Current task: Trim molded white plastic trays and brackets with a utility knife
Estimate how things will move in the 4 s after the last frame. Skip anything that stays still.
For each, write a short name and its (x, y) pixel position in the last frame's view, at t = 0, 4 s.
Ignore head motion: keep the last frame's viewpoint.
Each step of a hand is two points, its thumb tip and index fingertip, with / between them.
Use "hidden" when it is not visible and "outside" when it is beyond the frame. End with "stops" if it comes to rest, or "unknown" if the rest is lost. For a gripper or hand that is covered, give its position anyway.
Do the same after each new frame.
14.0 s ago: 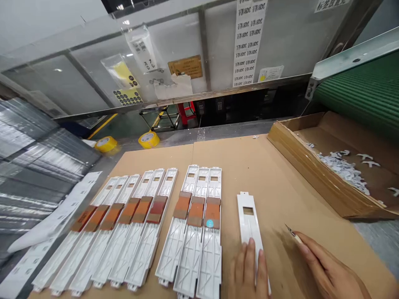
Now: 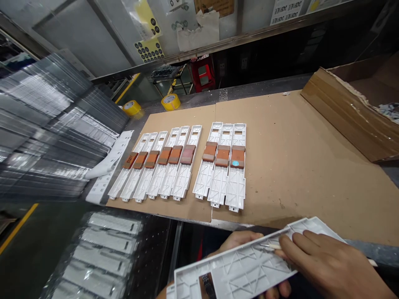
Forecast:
right hand: (302, 245)/(285, 248) (212, 155)/(197, 143)

